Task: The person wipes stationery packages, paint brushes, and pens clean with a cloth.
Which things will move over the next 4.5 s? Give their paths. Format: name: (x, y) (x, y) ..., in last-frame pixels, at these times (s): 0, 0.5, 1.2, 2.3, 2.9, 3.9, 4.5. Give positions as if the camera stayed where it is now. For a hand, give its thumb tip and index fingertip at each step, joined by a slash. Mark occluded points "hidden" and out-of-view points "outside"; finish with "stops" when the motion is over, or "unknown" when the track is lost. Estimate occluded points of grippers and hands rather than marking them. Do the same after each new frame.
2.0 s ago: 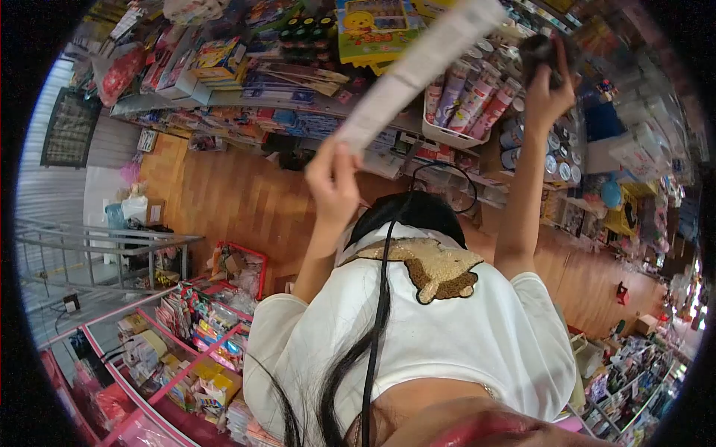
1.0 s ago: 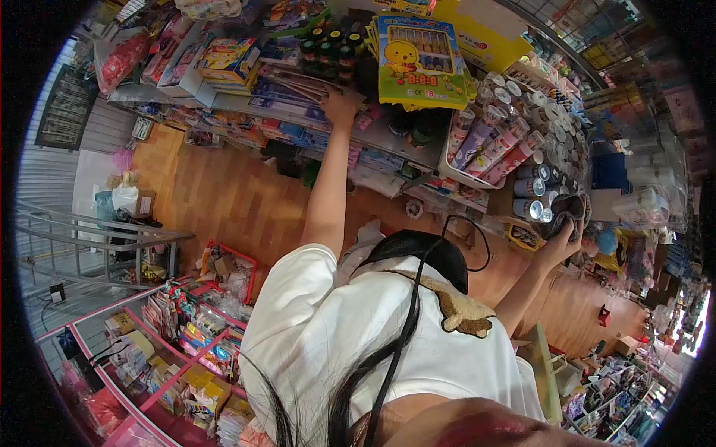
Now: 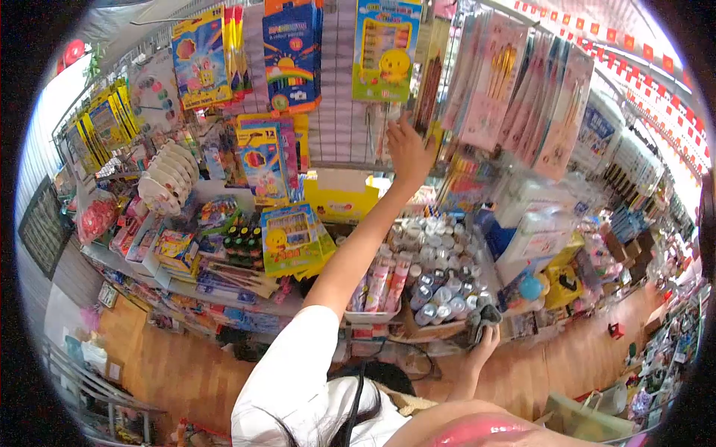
grey cleaning cloth: (482, 321) (484, 331) (511, 232) (456, 190) (396, 249) (513, 230) (358, 335)
long paintbrush pack with pink tab: (430, 84) (425, 81) (433, 100) (419, 237) (406, 261) (368, 294) (348, 328)
left hand: (429, 135)/(408, 117) (420, 133)/(406, 121) (429, 156)/(436, 155) (386, 257)/(393, 244) (360, 288)/(365, 278) (303, 299)/(311, 299) (337, 265)/(335, 254)
right hand: (487, 325)/(485, 315) (497, 330)/(494, 319) (518, 243)/(519, 227) (461, 191)/(460, 176) (403, 244)/(403, 234) (519, 220)/(514, 214) (348, 340)/(344, 322)

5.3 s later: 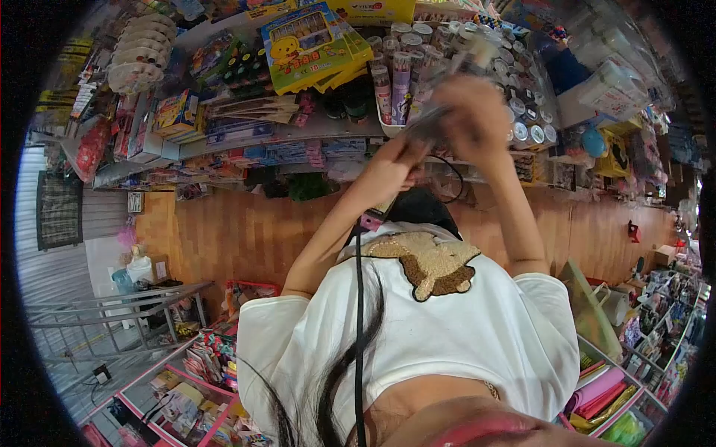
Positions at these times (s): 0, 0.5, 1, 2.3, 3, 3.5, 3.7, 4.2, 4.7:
grey cleaning cloth: (439, 117) (412, 112) (408, 113) (441, 68) (408, 112) (445, 126) (453, 134) (370, 159) (290, 222)
long paintbrush pack with pink tab: (423, 132) (424, 124) (426, 117) (429, 133) (404, 131) (459, 86) (446, 113) (362, 139) (276, 205)
left hand: (422, 142)/(429, 141) (428, 144)/(432, 149) (427, 142)/(427, 150) (408, 125)/(433, 155) (382, 120)/(410, 153) (420, 124)/(444, 73) (436, 144)/(460, 111) (374, 168)/(366, 138) (278, 224)/(272, 209)
right hand: (439, 113)/(440, 92) (427, 118)/(424, 116) (419, 120)/(421, 119) (446, 76)/(439, 68) (421, 129)/(416, 119) (494, 89)/(460, 67) (484, 103)/(463, 92) (393, 150)/(371, 132) (323, 175)/(309, 195)

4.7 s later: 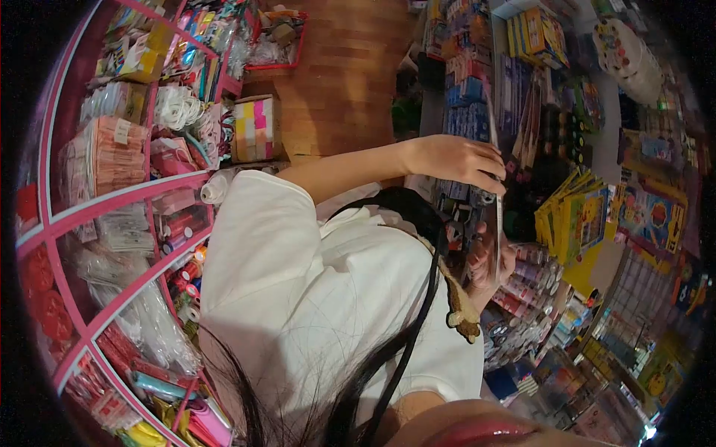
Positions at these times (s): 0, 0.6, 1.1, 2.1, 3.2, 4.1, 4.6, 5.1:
grey cleaning cloth: (483, 201) (532, 197) (541, 194) (598, 145) (515, 255) (552, 119) (547, 86) (542, 54)
long paintbrush pack with pink tab: (497, 184) (515, 104) (544, 128) (540, 183) (539, 285) (518, 164) (507, 142) (501, 139)
left hand: (480, 182)/(505, 191) (511, 193)/(541, 185) (526, 199)/(560, 195) (594, 143)/(603, 130) (501, 238)/(511, 253) (555, 152)/(584, 127) (536, 92)/(524, 30) (534, 63)/(507, 22)
right hand: (512, 242)/(491, 215) (517, 194)/(488, 173) (515, 204)/(511, 185) (518, 225)/(527, 205) (572, 298)/(544, 263) (507, 199)/(514, 183) (500, 166)/(510, 145) (492, 160)/(505, 139)

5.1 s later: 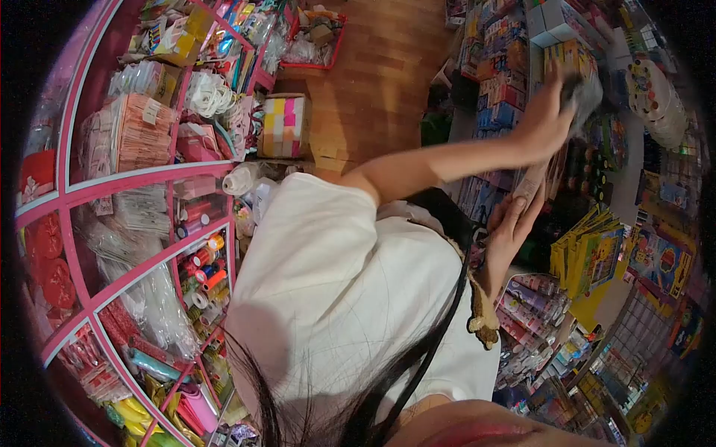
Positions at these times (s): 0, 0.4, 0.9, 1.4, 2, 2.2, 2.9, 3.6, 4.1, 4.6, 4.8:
grey cleaning cloth: (582, 98) (587, 153) (596, 172) (595, 180) (497, 151) (501, 149) (516, 169) (540, 165) (558, 164) stops
long paintbrush pack with pink tab: (534, 177) (550, 167) (558, 183) (540, 202) (592, 167) (567, 140) (555, 140) (562, 141) (564, 142) (564, 152) (557, 151)
left hand: (574, 107)/(553, 62) (576, 166)/(563, 109) (574, 195)/(583, 142) (587, 193)/(593, 151) (484, 158)/(511, 158) (488, 150)/(510, 148) (525, 161)/(527, 148) (550, 161)/(552, 146) (553, 170)/(565, 151) (552, 162)/(559, 146) (560, 154)/(562, 138)
right hand: (524, 196)/(537, 176) (533, 201)/(552, 189) (543, 215)/(560, 203) (544, 223)/(560, 208) (587, 187)/(592, 182) (572, 154)/(581, 148) (549, 155)/(562, 151) (557, 170)/(567, 169) (558, 174)/(567, 174) (549, 178)/(565, 177) (551, 184)/(567, 181)

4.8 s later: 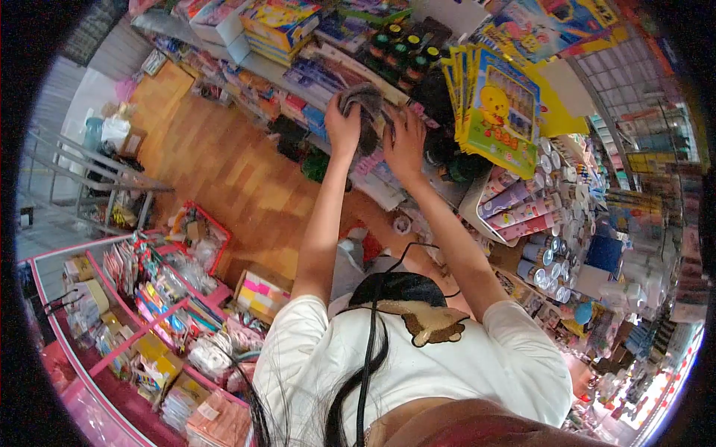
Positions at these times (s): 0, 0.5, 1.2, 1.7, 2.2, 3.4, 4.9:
grey cleaning cloth: (362, 110) (521, 222) (559, 318) (561, 318) (571, 328) (616, 272) (522, 339)
long paintbrush pack with pink tab: hidden hidden hidden hidden hidden (613, 352) (532, 231)
left hand: (358, 103)/(341, 89) (531, 245)/(539, 196) (671, 188)/(678, 154) (689, 264)/(679, 262) unknown
right hand: (388, 131)/(391, 108) (531, 236)/(511, 204) (565, 327)/(567, 310) (566, 327)/(567, 312) (573, 342)/(581, 324) (614, 274)/(621, 271) (532, 333)/(524, 314)

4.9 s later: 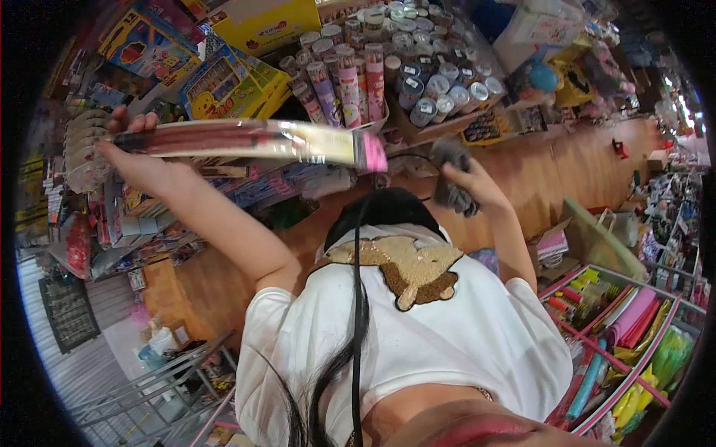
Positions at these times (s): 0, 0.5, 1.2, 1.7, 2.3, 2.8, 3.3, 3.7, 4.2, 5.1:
grey cleaning cloth: (453, 177) (358, 147) (409, 125) (385, 124) (403, 88) (486, 62) (389, 110) (411, 84) (411, 90) (410, 120)
long paintbrush pack with pink tab: (246, 141) (326, 140) (327, 150) (372, 127) (389, 121) (387, 125) (382, 144) (394, 141) (389, 148) (396, 154)
left hand: (104, 145)/(128, 112) (251, 52)/(289, 64) (220, 33)/(264, 14) (344, 113)/(335, 105) (381, 145)/(374, 145) (373, 158)/(372, 157) (378, 163)/(376, 154) (380, 164)/(378, 153) (377, 166)/(378, 158) (396, 165)/(383, 153)
right hand: (445, 162)/(432, 154) (339, 164)/(336, 128) (437, 100)/(394, 97) (368, 125)/(383, 92) (397, 77)/(404, 66) (497, 66)/(502, 56) (392, 117)/(396, 112) (420, 81)/(418, 75) (416, 96)/(415, 84) (409, 124)/(416, 123)

